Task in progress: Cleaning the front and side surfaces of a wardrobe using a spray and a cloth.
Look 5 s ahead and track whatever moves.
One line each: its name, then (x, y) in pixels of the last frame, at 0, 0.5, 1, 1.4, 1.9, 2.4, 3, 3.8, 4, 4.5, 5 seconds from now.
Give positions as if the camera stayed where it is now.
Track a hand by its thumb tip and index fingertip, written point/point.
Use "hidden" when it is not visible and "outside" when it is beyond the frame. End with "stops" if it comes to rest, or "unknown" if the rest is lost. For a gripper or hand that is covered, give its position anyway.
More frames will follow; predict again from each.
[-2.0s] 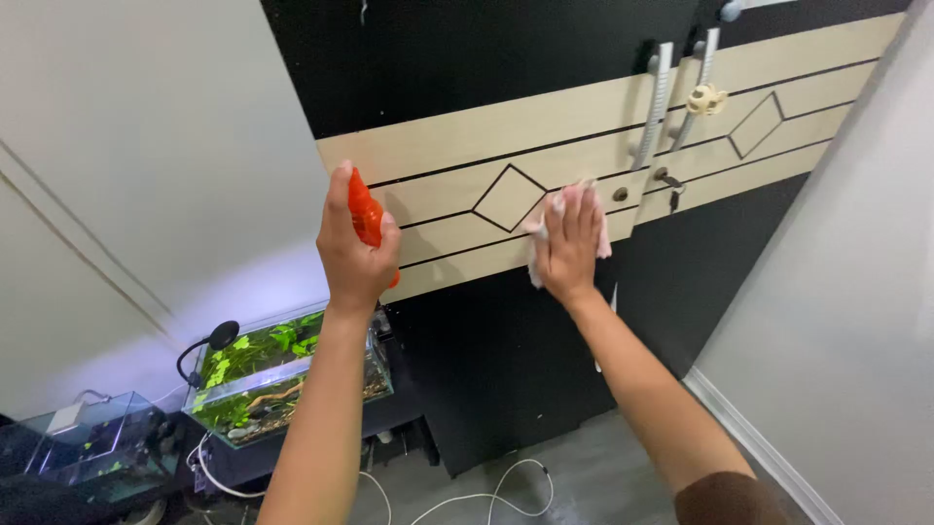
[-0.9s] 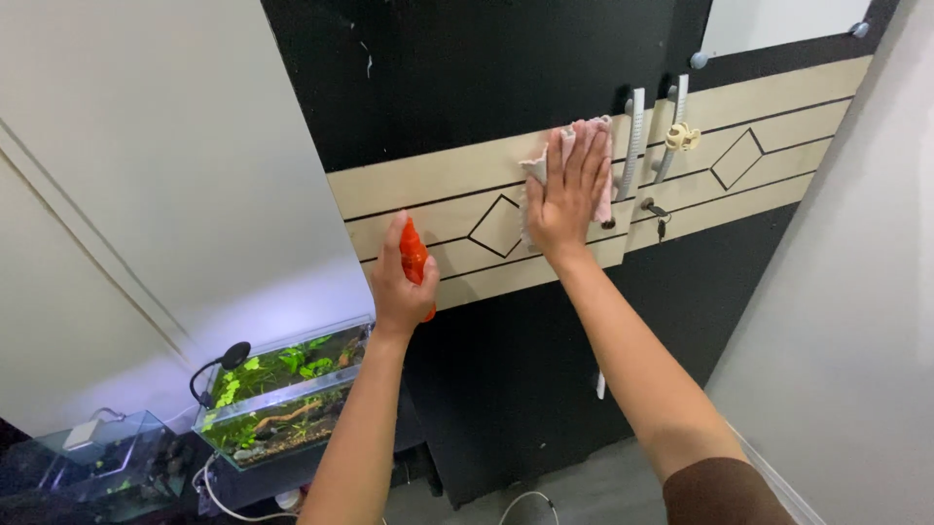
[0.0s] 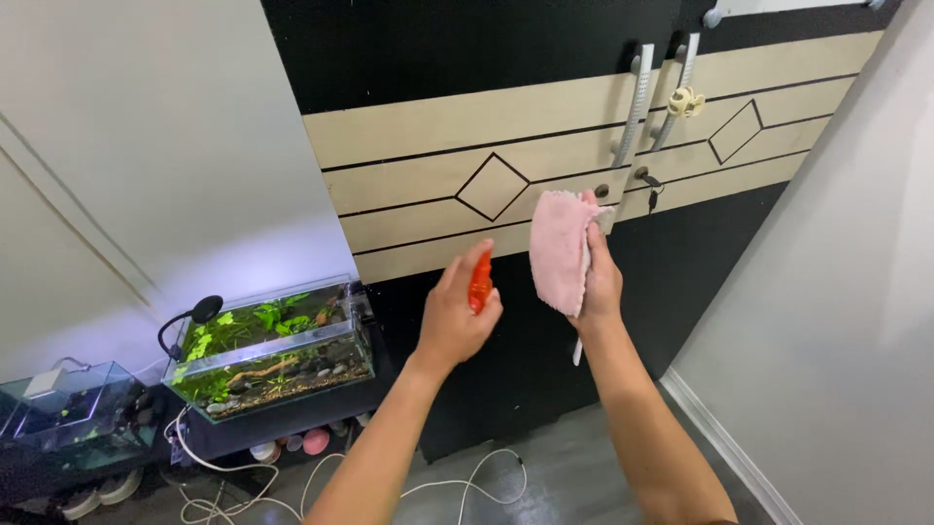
orange spray bottle: (479, 289) (469, 298) (349, 157) (347, 167) (342, 179) (344, 176) (341, 172) (350, 172) (348, 173) stops
pink cleaning cloth: (563, 248) (571, 252) (604, 176) (499, 162) (564, 193) (494, 116) (537, 193) (538, 160) (554, 216) (643, 169) (639, 109)
left hand: (494, 295)/(488, 240) (484, 295)/(471, 240) (363, 148)/(317, 80) (361, 160)/(314, 95) (354, 178)/(302, 120) (352, 174)/(307, 111) (351, 168)/(305, 108) (358, 168)/(317, 107) (357, 170)/(317, 111) (352, 176)/(318, 121) (349, 181)/(318, 119)
right hand: (593, 226)/(582, 196) (600, 229)/(593, 195) (606, 162)/(644, 120) (444, 179)/(465, 133) (515, 204)/(537, 167) (441, 139)/(459, 84) (490, 215)/(495, 174) (501, 175)/(514, 133) (521, 226)/(533, 193) (661, 163)/(688, 136) (633, 100)/(659, 51)

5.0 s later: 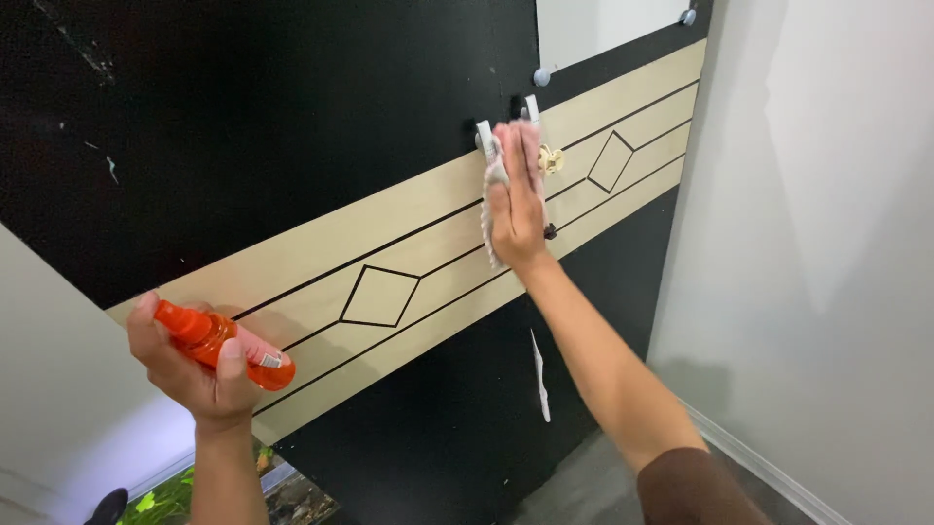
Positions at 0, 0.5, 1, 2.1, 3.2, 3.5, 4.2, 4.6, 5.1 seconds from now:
orange spray bottle: (223, 346) (221, 343) (225, 346) (223, 343) (225, 359) (209, 363) (114, 433) (188, 383) (197, 393)
pink cleaning cloth: (512, 182) (523, 228) (501, 136) (519, 289) (424, 337) (331, 378) (282, 245) (402, 299) (410, 197)
left hand: (225, 343)/(162, 296) (222, 342)/(153, 305) (225, 346)/(157, 302) (228, 339)/(158, 300) (237, 348)/(158, 308) (216, 350)/(141, 289) (121, 417)/(1, 374) (205, 370)/(119, 327) (215, 384)/(126, 347)
right hand: (503, 176)/(511, 127) (501, 238)/(515, 193) (480, 125)/(488, 73) (513, 286)/(540, 257) (395, 363)/(396, 326) (298, 424)/(276, 398) (240, 295)/(215, 245) (365, 332)/(359, 289) (362, 220)/(387, 157)

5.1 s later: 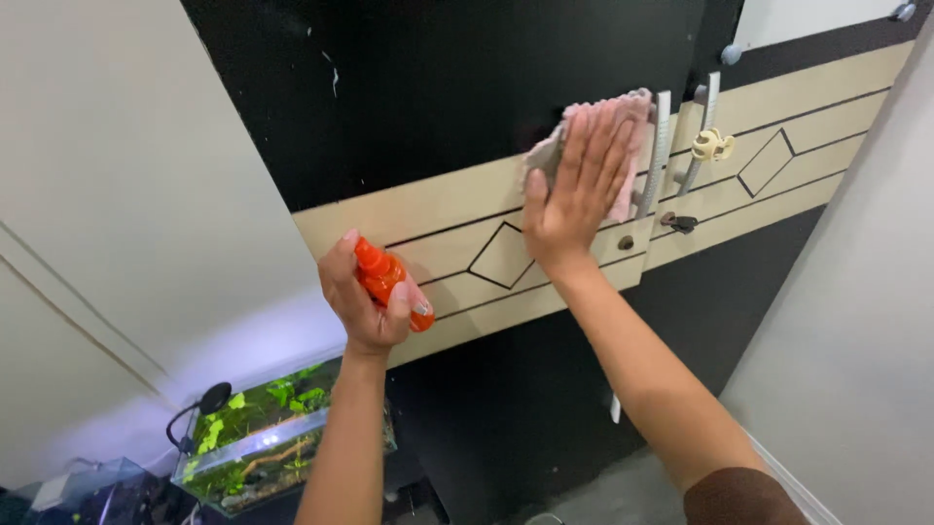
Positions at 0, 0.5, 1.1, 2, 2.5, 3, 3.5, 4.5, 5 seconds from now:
orange spray bottle: (393, 284) (398, 286) (392, 283) (398, 274) (401, 274) (397, 275) (402, 278) (392, 268) (397, 265)
pink cleaning cloth: (588, 156) (445, 206) (594, 198) (568, 270) (553, 174) (541, 253) (523, 231) (458, 215) (499, 280)
left hand: (403, 282)/(355, 235) (404, 285)/(359, 239) (395, 279)/(352, 235) (402, 275)/(356, 229) (408, 275)/(366, 232) (402, 277)/(361, 235) (411, 277)/(368, 234) (408, 266)/(366, 217) (416, 268)/(380, 213)
right hand: (536, 171)/(580, 117) (401, 246)/(388, 197) (546, 217)/(573, 167) (533, 294)/(535, 260) (503, 196)/(540, 146) (500, 285)/(511, 242) (483, 266)/(504, 216) (421, 246)/(415, 198) (471, 281)/(485, 243)

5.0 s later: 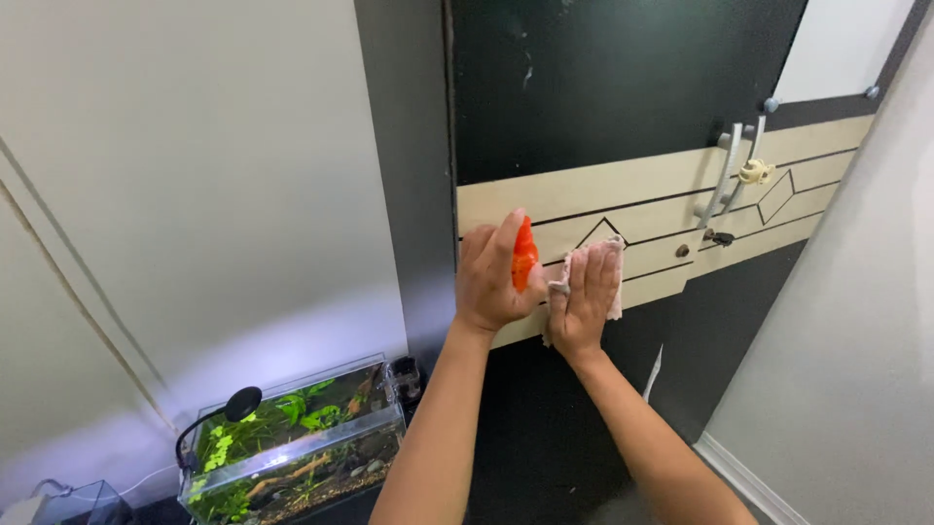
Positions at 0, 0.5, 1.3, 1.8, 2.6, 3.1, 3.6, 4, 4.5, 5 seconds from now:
orange spray bottle: (524, 260) (518, 267) (529, 189) (549, 136) outside outside outside outside outside outside
pink cleaning cloth: (588, 283) (542, 125) (604, 136) (653, 108) outside outside outside outside outside outside
left hand: (535, 264)/(520, 211) (530, 275)/(513, 220) (536, 183)/(504, 112) (552, 139)/(519, 71) outside outside outside outside outside outside
right hand: (557, 285)/(578, 249) (491, 173)/(501, 109) (560, 147)/(593, 86) (599, 118)/(637, 62) outside outside outside outside outside outside

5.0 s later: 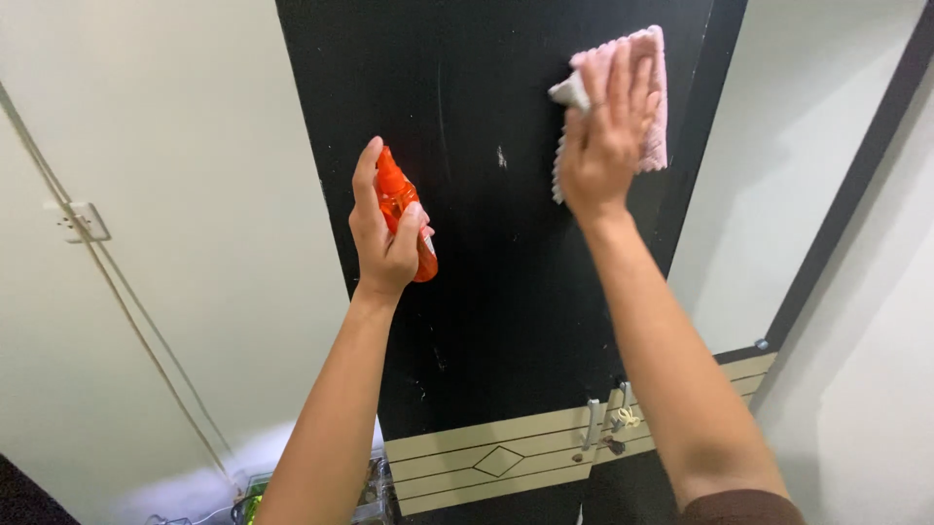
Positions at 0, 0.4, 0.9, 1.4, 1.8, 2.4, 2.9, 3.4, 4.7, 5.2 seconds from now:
orange spray bottle: (406, 213) (407, 226) (404, 233) (405, 235) (405, 235) (411, 239) (410, 241) (394, 238) stops
pink cleaning cloth: (613, 108) (569, 197) (608, 110) (526, 190) (630, 137) (510, 153) (656, 58) (501, 123) (454, 126) (462, 58)
left hand: (410, 208)/(381, 141) (411, 221)/(379, 163) (408, 222)/(371, 169) (408, 231)/(368, 174) (410, 231)/(371, 172) (419, 239)/(381, 184) (417, 235)/(379, 183) (402, 236)/(358, 187) stops
right hand: (578, 96)/(591, 52) (522, 215)/(526, 172) (553, 119)/(576, 61) (480, 206)/(493, 158) (583, 133)/(628, 81) (459, 178)/(472, 122) (611, 35)/outside (450, 153)/(456, 96) (406, 167)/(395, 108) (410, 70)/outside

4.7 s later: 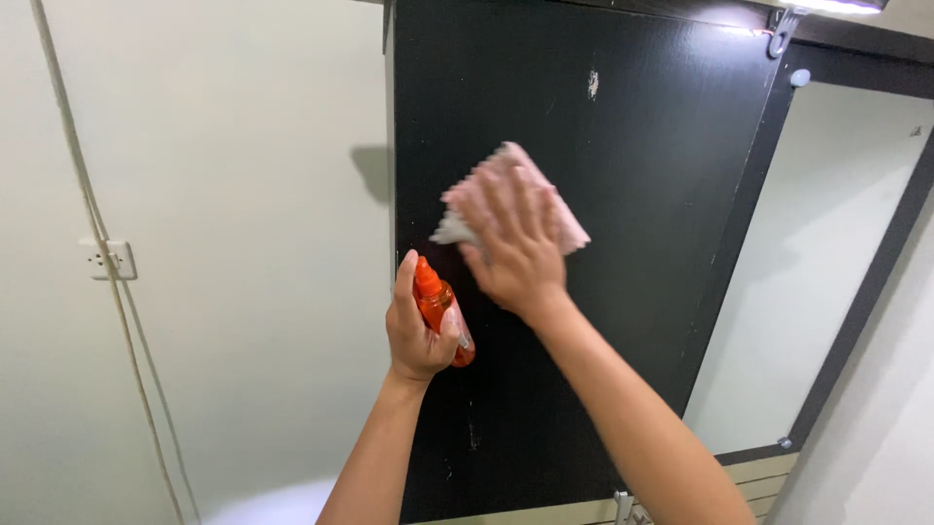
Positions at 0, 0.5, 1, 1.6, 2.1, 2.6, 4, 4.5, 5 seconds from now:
orange spray bottle: (442, 311) (445, 313) (444, 314) (446, 318) (453, 324) stops
pink cleaning cloth: (511, 207) (522, 150) (568, 269) (477, 200) (591, 243) (530, 260) (583, 333) (683, 293) (571, 320)
left hand: (446, 309)/(413, 252) (448, 310)/(416, 256) (448, 312)/(418, 255) (448, 317)/(413, 263) (456, 320)/(423, 267) (459, 318)/(423, 265) (461, 320)/(425, 265) (463, 320)/(431, 263) (460, 323)/(422, 265)
right hand: (460, 241)/(458, 188) (474, 157)/(503, 103) (520, 283)/(526, 242) (432, 228)/(433, 177) (539, 260)/(548, 215) (480, 283)/(484, 238) (535, 355)/(537, 311) (645, 287)/(689, 249) (522, 342)/(537, 296)

